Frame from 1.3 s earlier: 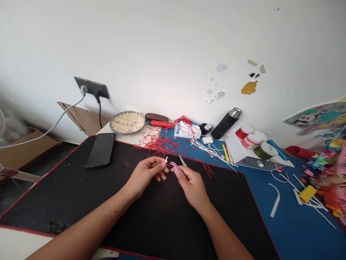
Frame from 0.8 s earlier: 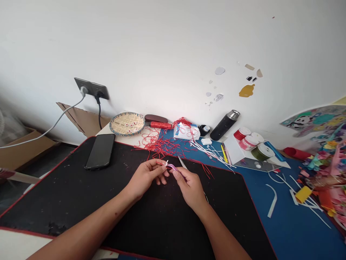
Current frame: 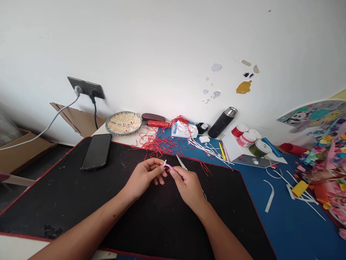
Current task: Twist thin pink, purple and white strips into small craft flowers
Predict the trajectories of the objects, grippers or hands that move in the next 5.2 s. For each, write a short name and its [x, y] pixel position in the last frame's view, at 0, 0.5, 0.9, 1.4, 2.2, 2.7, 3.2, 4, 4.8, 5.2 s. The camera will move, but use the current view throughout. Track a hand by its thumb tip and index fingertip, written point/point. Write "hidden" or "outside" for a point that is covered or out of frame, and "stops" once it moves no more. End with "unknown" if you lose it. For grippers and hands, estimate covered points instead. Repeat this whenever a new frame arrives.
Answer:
pink-purple curved tweezers: [170, 168] [170, 169] [169, 166] [168, 163] [166, 166] [166, 167] [169, 170] [169, 175] [169, 171] [169, 171]
small knotted white strip: [164, 165] [164, 166] [163, 162] [162, 160] [161, 160] [162, 160] [163, 164] [164, 172] [163, 169] [164, 165]
left hand: [168, 166]/[166, 166] [167, 168]/[167, 167] [166, 164]/[165, 164] [165, 161]/[165, 161] [163, 161]/[163, 160] [165, 161]/[164, 163] [166, 164]/[165, 167] [166, 174]/[166, 176] [167, 172]/[164, 175] [167, 168]/[165, 171]
right hand: [171, 170]/[166, 173] [171, 171]/[168, 174] [171, 169]/[169, 168] [172, 165]/[174, 168] [168, 167]/[166, 178] [168, 170]/[165, 179] [172, 172]/[173, 175] [177, 174]/[176, 176] [174, 173]/[177, 176] [173, 175]/[177, 180]

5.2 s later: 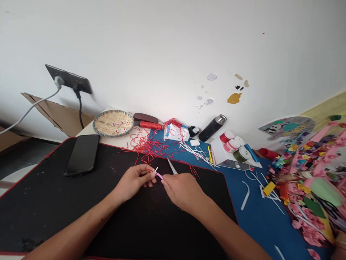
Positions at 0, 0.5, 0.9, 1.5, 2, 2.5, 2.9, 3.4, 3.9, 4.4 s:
pink-purple curved tweezers: [161, 176] [160, 176] [167, 173] [165, 168] [168, 171] [169, 171] [169, 172] [170, 172] [167, 178] [168, 178]
left hand: [159, 174]/[156, 176] [157, 171]/[156, 173] [158, 170]/[155, 168] [160, 172]/[156, 169] [163, 174]/[156, 173] stops
right hand: [164, 181]/[167, 185] [162, 181]/[159, 184] [167, 174]/[162, 175] [161, 169]/[160, 175] [162, 172]/[162, 178] [164, 172]/[163, 178] [163, 172]/[161, 178] [162, 173]/[161, 177] [160, 178]/[158, 179] [161, 177]/[158, 179]

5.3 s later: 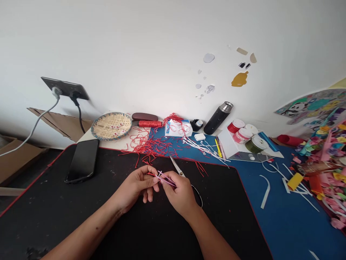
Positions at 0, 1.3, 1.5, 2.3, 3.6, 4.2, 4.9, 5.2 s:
pink-purple curved tweezers: [168, 181] [170, 178] [170, 177] [170, 177] [171, 175] stops

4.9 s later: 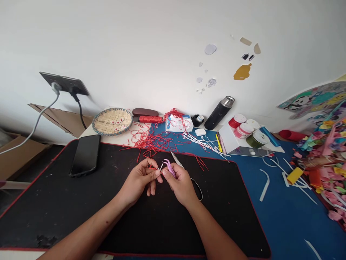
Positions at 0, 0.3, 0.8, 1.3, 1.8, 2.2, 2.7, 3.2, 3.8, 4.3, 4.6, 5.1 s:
pink-purple curved tweezers: [171, 168] [172, 167] [173, 166] [172, 167] [173, 167] [173, 166] [173, 162] [168, 164] stops
small knotted white strip: [161, 169] [161, 170] [162, 169] [161, 169] [164, 175] [165, 173] [158, 163] [157, 163] stops
left hand: [162, 170]/[156, 169] [163, 170]/[157, 169] [162, 170]/[157, 169] [163, 170]/[157, 169] [167, 175]/[161, 173] [168, 174]/[165, 177] [161, 165]/[160, 168] [160, 164]/[158, 167] [156, 162]/[156, 166] stops
right hand: [163, 169]/[166, 177] [164, 168]/[166, 176] [165, 167]/[167, 175] [164, 168]/[165, 175] [165, 168]/[166, 173] [166, 167]/[166, 172] [170, 163]/[165, 166] [166, 167]/[160, 169] [165, 166]/[160, 167] [163, 166]/[159, 165] [166, 167]/[162, 165] [167, 164]/[162, 160]

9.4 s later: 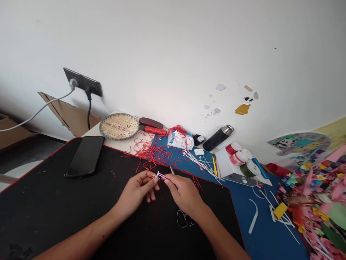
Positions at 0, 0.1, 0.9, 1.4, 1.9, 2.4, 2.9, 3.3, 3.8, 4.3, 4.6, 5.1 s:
pink-purple curved tweezers: [164, 178] [164, 177] [164, 180] [164, 181] [163, 181] [164, 178] [163, 178] [172, 173] [170, 177] [172, 179] [173, 180] [172, 182]
small knotted white strip: [157, 176] [157, 176] [158, 177] [158, 179] [158, 179] [158, 179] [157, 177] [159, 177] [161, 181] [163, 182] [164, 185] [162, 187]
left hand: [160, 177]/[158, 180] [160, 177]/[158, 180] [162, 179]/[161, 170] [162, 181]/[162, 175] [162, 182]/[161, 176] [162, 182]/[161, 177] [161, 179]/[160, 171] [162, 179]/[160, 180] [165, 182]/[162, 183] [165, 184]/[162, 185] [167, 185]/[161, 189] [166, 188]/[160, 190]
right hand: [166, 180]/[159, 180] [167, 180]/[160, 180] [165, 182]/[162, 188] [165, 183]/[164, 195] [163, 183]/[162, 194] [163, 180]/[162, 192] [162, 180]/[160, 191] [171, 175]/[165, 179] [166, 178]/[164, 183] unknown

